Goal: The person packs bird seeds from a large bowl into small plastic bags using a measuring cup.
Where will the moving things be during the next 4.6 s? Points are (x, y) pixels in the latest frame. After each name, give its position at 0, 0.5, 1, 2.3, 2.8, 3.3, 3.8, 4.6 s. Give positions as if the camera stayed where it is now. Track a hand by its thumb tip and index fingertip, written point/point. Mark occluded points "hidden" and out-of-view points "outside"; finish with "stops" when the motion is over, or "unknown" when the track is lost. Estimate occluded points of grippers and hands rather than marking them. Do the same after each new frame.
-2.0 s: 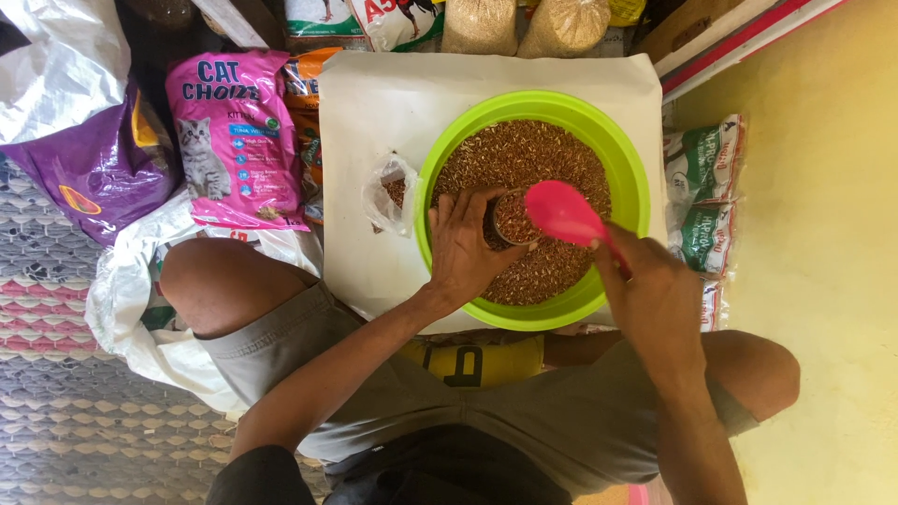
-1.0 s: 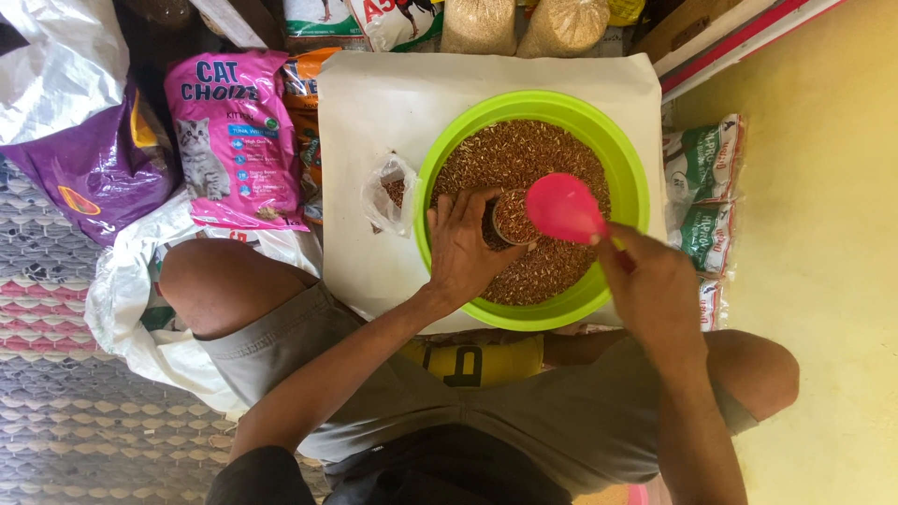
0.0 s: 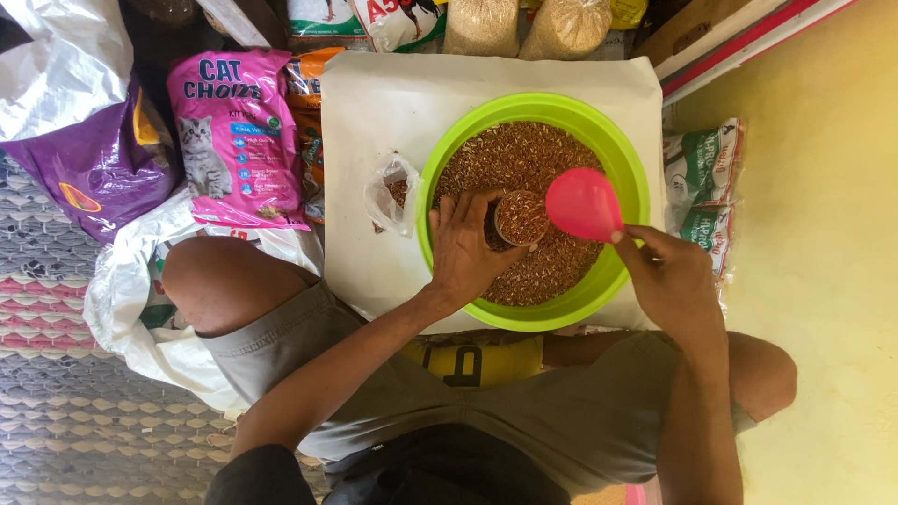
pink plastic scoop: (589, 210) (539, 217) (577, 204) (543, 215) (548, 215) (586, 193) stops
clear plastic measuring cup: (516, 220) (504, 223) (514, 219) (503, 224) (505, 224) (515, 221) (522, 216) (480, 200)
left hand: (528, 246)/(501, 197) (527, 242)/(484, 173) (525, 245)/(504, 193) (527, 245)/(502, 196) (526, 243)/(504, 193) (525, 247)/(503, 192) (398, 168)/(386, 157) (382, 181)/(385, 167)
right hand: (618, 239)/(617, 231) (570, 238)/(560, 234) (606, 236)/(601, 226) (578, 236)/(564, 246) (582, 238)/(569, 243) (611, 216)/(608, 222) (539, 254)/(565, 186) (479, 237)/(481, 166)

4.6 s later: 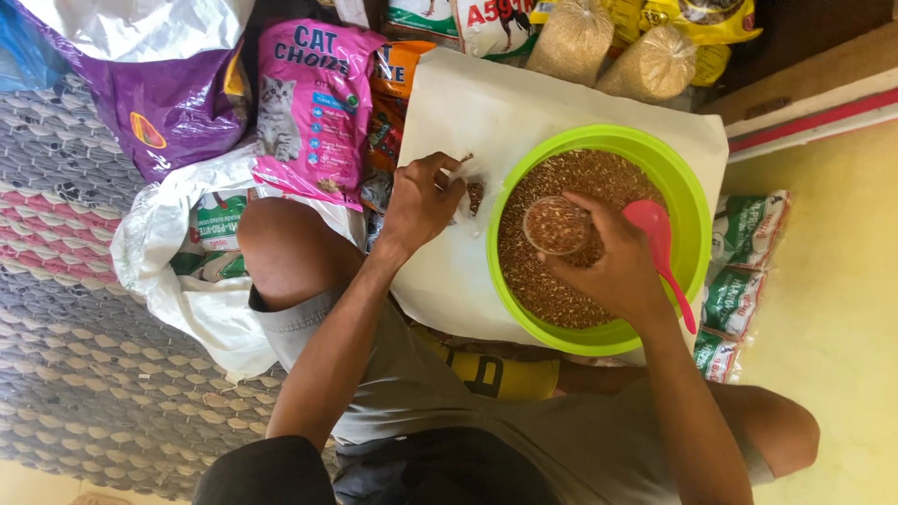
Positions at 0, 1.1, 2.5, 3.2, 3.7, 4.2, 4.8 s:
clear plastic measuring cup: (558, 227) (507, 192) (534, 202) (525, 209) (520, 214) (520, 214) (525, 207)
left hand: (456, 185)/(460, 173) (459, 177)/(463, 171) (457, 176)/(464, 169) (458, 174)/(464, 167) (450, 176)/(448, 164) (439, 167)/(441, 147) (461, 197)/(462, 162)
right hand: (548, 261)/(569, 195) (497, 228)/(508, 157) (521, 232)/(545, 178) (484, 186)/(508, 163) (500, 165)/(506, 161) (499, 172)/(491, 171) (489, 179)/(492, 171)

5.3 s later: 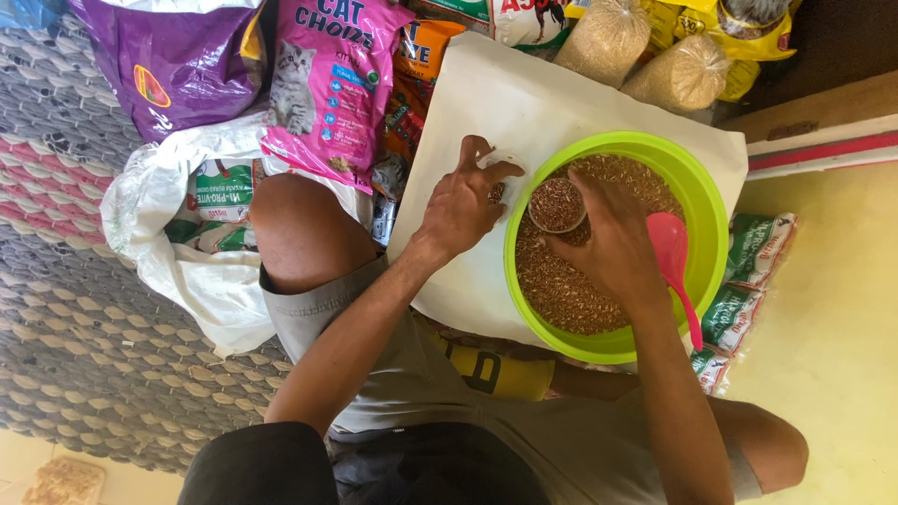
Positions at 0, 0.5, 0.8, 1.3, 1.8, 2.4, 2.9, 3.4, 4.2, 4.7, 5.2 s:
clear plastic measuring cup: (558, 208) (560, 206) (540, 193) (531, 185) (527, 187) (529, 187) (528, 186) (527, 186) (525, 185) stops
left hand: (493, 207)/(514, 178) (479, 185)/(497, 153) (478, 173)/(483, 160) (480, 165)/(487, 158) stops
right hand: (550, 238)/(572, 170) (540, 239)/(571, 176) (521, 227)/(547, 159) (513, 218)/(533, 149) (514, 217)/(527, 146) (514, 215)/(528, 145) (511, 217)/(527, 145) (518, 218)/(528, 142) (515, 215)/(527, 141) (510, 215)/(522, 137) (509, 220)/(517, 141)

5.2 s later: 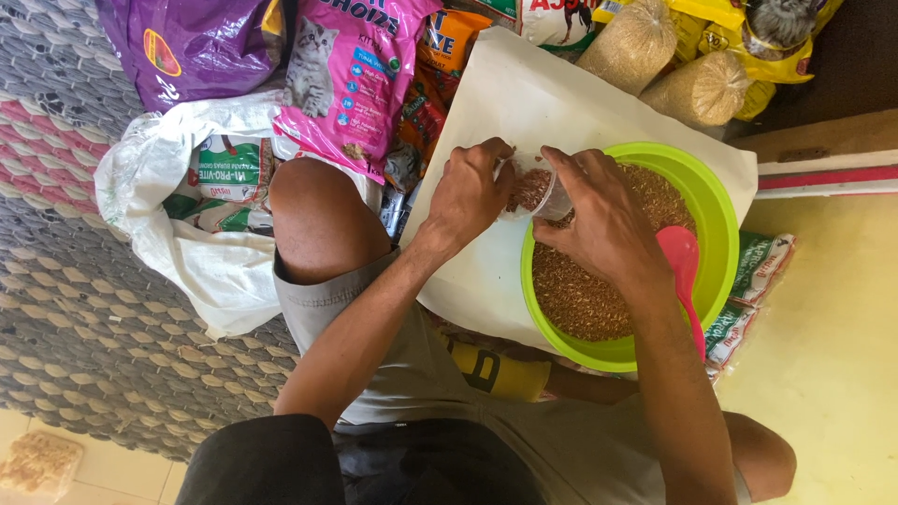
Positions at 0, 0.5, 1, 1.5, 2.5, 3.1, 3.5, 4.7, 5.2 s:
pink plastic scoop: (681, 262) (681, 262) (681, 262) (681, 262) (681, 262) (681, 262) (681, 262) (661, 267) (704, 272)
clear plastic measuring cup: (542, 194) (539, 193) (532, 193) (609, 225) (584, 242) (602, 226) (622, 253) (607, 260) (615, 254)
left hand: (504, 167)/(510, 159) (504, 168)/(510, 159) (506, 169)/(511, 159) (502, 169)/(509, 161) (499, 165)/(507, 158) (574, 222)/(585, 183) (623, 278)/(660, 223) (613, 293)/(634, 230) (614, 288)/(637, 227)
right hand: (531, 227)/(547, 148) (524, 225)/(538, 148) (527, 227)/(523, 154) (593, 252)/(626, 196) (555, 173)/(552, 162) (602, 268)/(599, 250) (660, 305)/(684, 270) (680, 288)/(680, 281) (726, 319)/(722, 304)

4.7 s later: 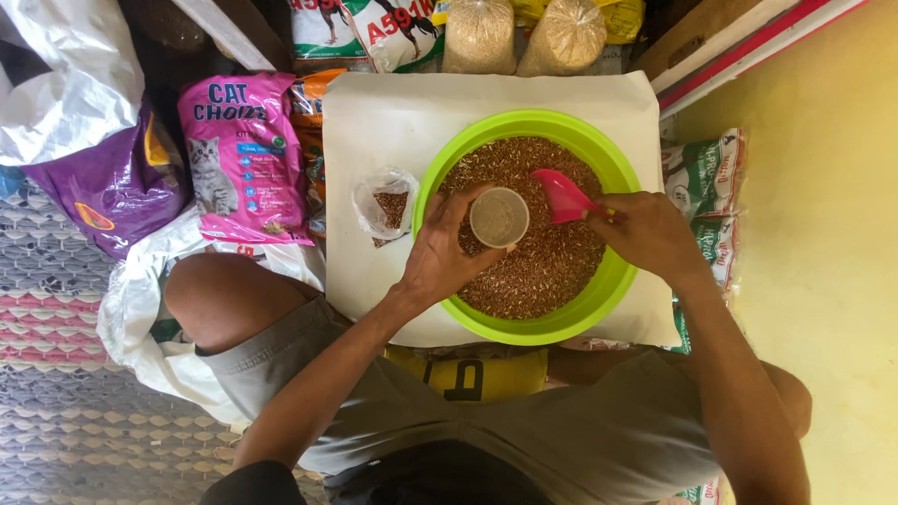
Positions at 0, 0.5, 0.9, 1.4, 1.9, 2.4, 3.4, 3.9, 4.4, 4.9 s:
pink plastic scoop: (568, 201) (591, 190) (568, 206) (572, 197) (585, 192) (561, 202) (588, 187) (557, 204) (561, 203) (575, 198)
clear plastic measuring cup: (497, 219) (511, 210) (518, 213) (503, 216) (503, 214) (509, 218) stops
left hand: (508, 246)/(493, 183) (521, 240)/(502, 178) (530, 239)/(511, 181) (520, 241)/(497, 186) (521, 239)/(498, 186) (524, 240)/(501, 190) (523, 241)/(499, 190) (524, 238)/(501, 191) (524, 245)/(499, 190) (527, 248)/(504, 189)
right hand: (593, 213)/(593, 206) (628, 225)/(627, 211) (594, 232)/(599, 225) (598, 222)/(601, 212) (612, 221)/(612, 217) (589, 232)/(592, 214) (613, 217)/(612, 211) (591, 231)/(590, 208) (584, 221)/(581, 216) (603, 230)/(597, 219)

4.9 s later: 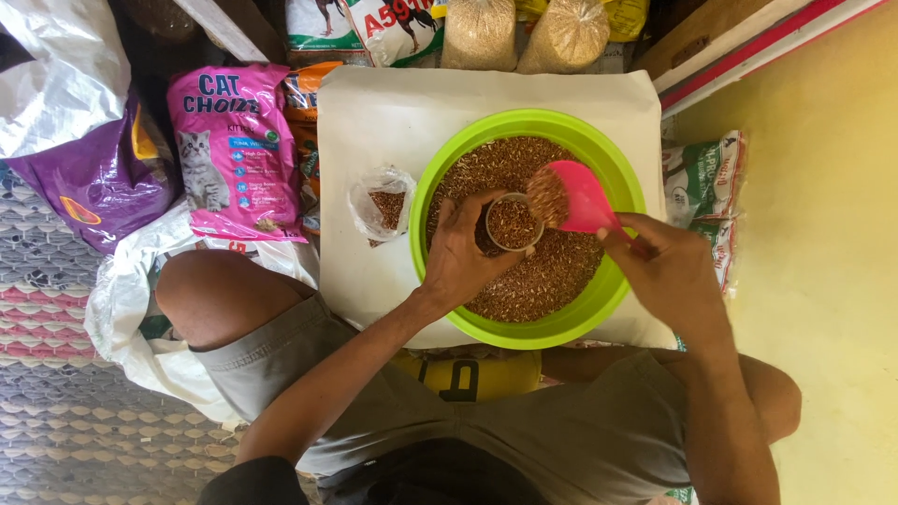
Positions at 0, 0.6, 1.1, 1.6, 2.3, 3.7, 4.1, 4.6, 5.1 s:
pink plastic scoop: (578, 202) (588, 192) (580, 197) (559, 215) (559, 225) (569, 219) (547, 221) (534, 233) (547, 220)
right hand: (607, 235)/(601, 224) (615, 223)/(624, 205) (606, 225)/(606, 218) (591, 246)/(589, 230) (586, 257)/(590, 236) (593, 254)/(600, 241) (575, 253)/(574, 247) (568, 265)/(563, 266) (578, 253)/(570, 250)

